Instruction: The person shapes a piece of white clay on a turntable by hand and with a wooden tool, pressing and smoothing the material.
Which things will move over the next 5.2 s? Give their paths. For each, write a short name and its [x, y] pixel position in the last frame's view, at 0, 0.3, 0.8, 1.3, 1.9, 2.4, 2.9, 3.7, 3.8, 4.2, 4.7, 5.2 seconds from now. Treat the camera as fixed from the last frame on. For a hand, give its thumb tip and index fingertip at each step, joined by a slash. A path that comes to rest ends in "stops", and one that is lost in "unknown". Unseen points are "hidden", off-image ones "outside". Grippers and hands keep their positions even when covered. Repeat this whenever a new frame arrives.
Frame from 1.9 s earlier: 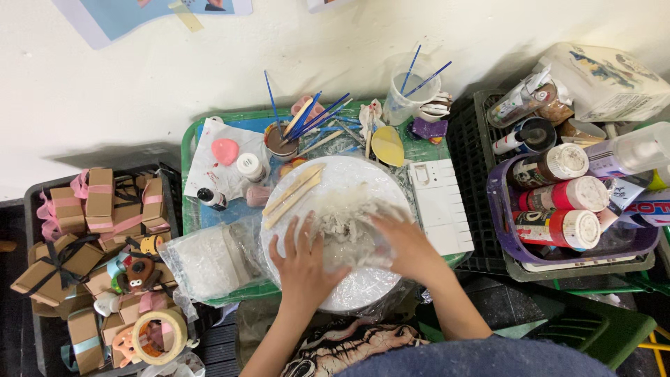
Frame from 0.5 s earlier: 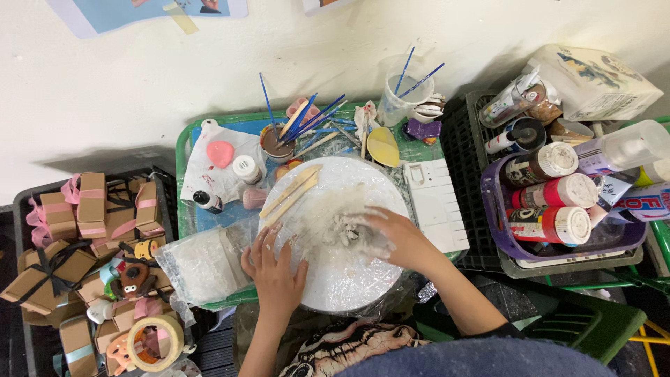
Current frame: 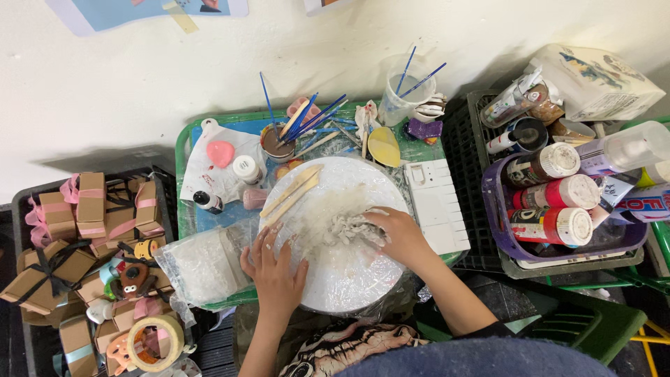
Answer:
lump of white clay: [352, 229] [347, 231] [350, 230] [333, 237] [344, 230] [358, 219] [357, 229] [361, 229] [360, 229] [356, 229] stops
right hand: [363, 239]/[363, 219] [344, 257]/[342, 230] [358, 241]/[364, 215] [330, 257]/[323, 230] [336, 232]/[328, 220] [349, 222]/[351, 208] [353, 233]/[342, 218] [362, 211]/[360, 218] [355, 210]/[358, 221] [352, 224]/[356, 213] [329, 236]/[338, 232] [344, 245]/[342, 216]

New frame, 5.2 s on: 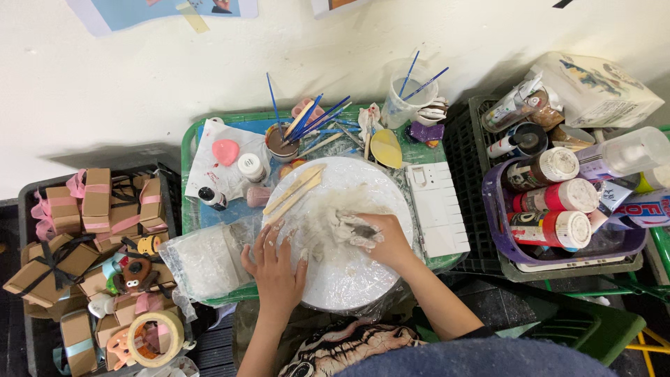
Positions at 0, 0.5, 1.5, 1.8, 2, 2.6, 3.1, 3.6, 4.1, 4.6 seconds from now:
lump of white clay: [354, 230] [351, 227] [353, 222] [360, 216] [362, 214] [361, 223] [360, 224] [355, 231] [359, 226] [350, 231]
right hand: [346, 244]/[345, 215] [345, 250]/[349, 210] [345, 229]/[340, 216] [369, 195]/[357, 192] [369, 191]/[349, 192] [356, 207]/[355, 214] [355, 213]/[353, 223] [351, 247]/[343, 216] [351, 243]/[357, 219] [354, 246]/[345, 218]

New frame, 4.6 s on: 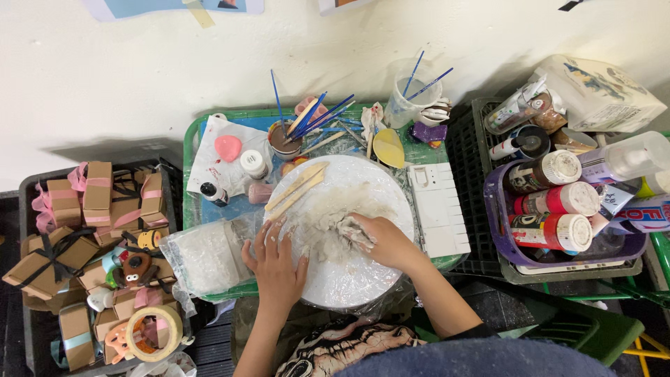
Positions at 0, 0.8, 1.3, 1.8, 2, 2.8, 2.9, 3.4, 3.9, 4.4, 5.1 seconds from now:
lump of white clay: [352, 229] [338, 223] [361, 210] [369, 209] [362, 211] [365, 211] [369, 209] [359, 219] [363, 217] [360, 212] [354, 217]
right hand: [356, 244]/[347, 216] [335, 235]/[324, 219] [359, 198]/[357, 197] [369, 195]/[365, 212] [359, 217]/[359, 191] [350, 222]/[366, 206] [355, 214]/[368, 205] [347, 231]/[347, 207] [371, 232]/[374, 207] [382, 221]/[370, 199] [381, 220]/[362, 198]

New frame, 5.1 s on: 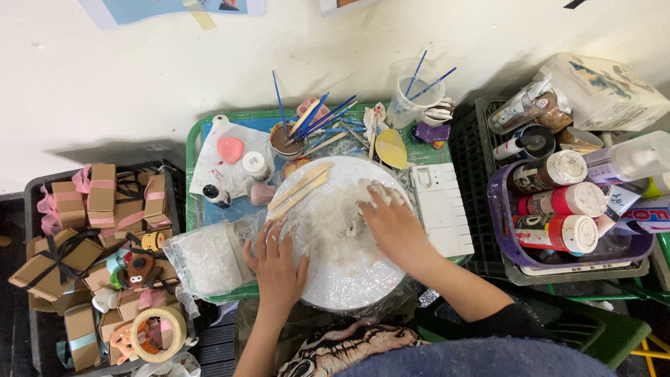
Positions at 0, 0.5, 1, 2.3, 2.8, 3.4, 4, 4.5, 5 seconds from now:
lump of white clay: [357, 218] [356, 232] [352, 231] stops
wooden sculpting tool: [301, 196] [301, 196] [301, 196] [305, 197] [302, 190] [349, 227] [332, 225] [329, 219] [337, 236]
wooden sculpting tool: [299, 185] [299, 185] [299, 185] [301, 186] [294, 194] [290, 201] stops
left hand: [305, 255]/[290, 235] [304, 254]/[289, 236] [304, 256]/[289, 237] [296, 223]/[287, 197] [294, 228]/[284, 206] [323, 250]/[333, 237] [314, 249]/[317, 240] [309, 244]/[316, 231] [323, 259]/[327, 243]
right hand: [384, 220]/[365, 199] [360, 256]/[353, 230] [363, 253]/[355, 232] [369, 249]/[370, 205] [357, 246]/[365, 206] [352, 269]/[354, 219] [367, 261]/[362, 211] [360, 268]/[354, 220] [421, 221]/[376, 195]

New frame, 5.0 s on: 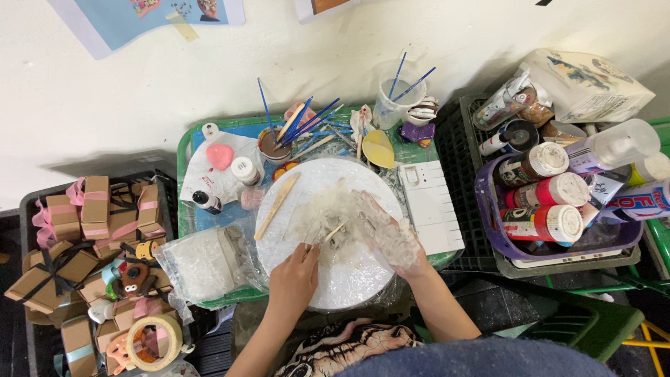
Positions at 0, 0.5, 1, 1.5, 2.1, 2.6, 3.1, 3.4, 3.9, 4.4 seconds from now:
wooden sculpting tool: [327, 238] [296, 238] [361, 250] [352, 235] [359, 246] [333, 230] [339, 239] [333, 229] [321, 228] [338, 232]
left hand: [313, 262]/[317, 246] [283, 264]/[283, 252] [345, 273]/[346, 261] [332, 251]/[339, 240] [335, 274]/[342, 257] [316, 249]/[320, 237] [326, 264]/[329, 249] [317, 256]/[322, 240] [310, 252]/[312, 238] [324, 255]/[326, 246]
right hand: [406, 219]/[362, 196] [425, 197]/[367, 186] [421, 191]/[359, 176] [417, 192]/[359, 175] [428, 188]/[371, 164] [427, 194]/[366, 175] [390, 206]/[375, 173] [388, 207]/[368, 174] [458, 225]/[403, 167] [443, 202]/[383, 179]

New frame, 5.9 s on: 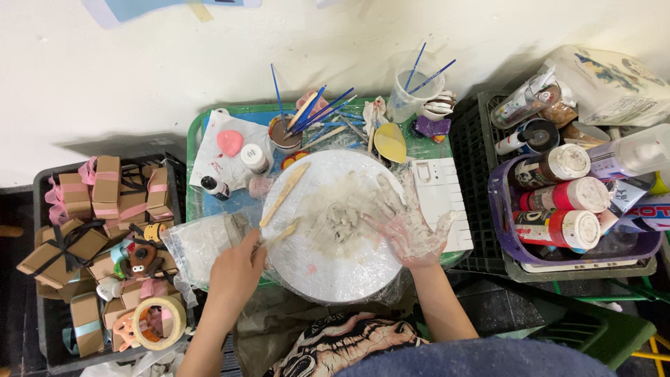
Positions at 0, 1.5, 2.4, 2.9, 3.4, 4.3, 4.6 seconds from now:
wooden sculpting tool: [278, 237] [337, 230] [325, 229] [343, 237] [317, 221] [302, 241] [284, 237]
left hand: [263, 249]/[258, 233] [326, 247]/[320, 252] [315, 245]/[311, 248] [327, 257]/[319, 260] [312, 237]/[306, 239] [289, 251]/[284, 247] [275, 253]/[271, 249]
right hand: [456, 216]/[406, 175] [371, 288]/[381, 208] [444, 221]/[392, 181] [435, 217]/[379, 189] [443, 237]/[400, 183] [466, 220]/[405, 180] [460, 218]/[398, 181]

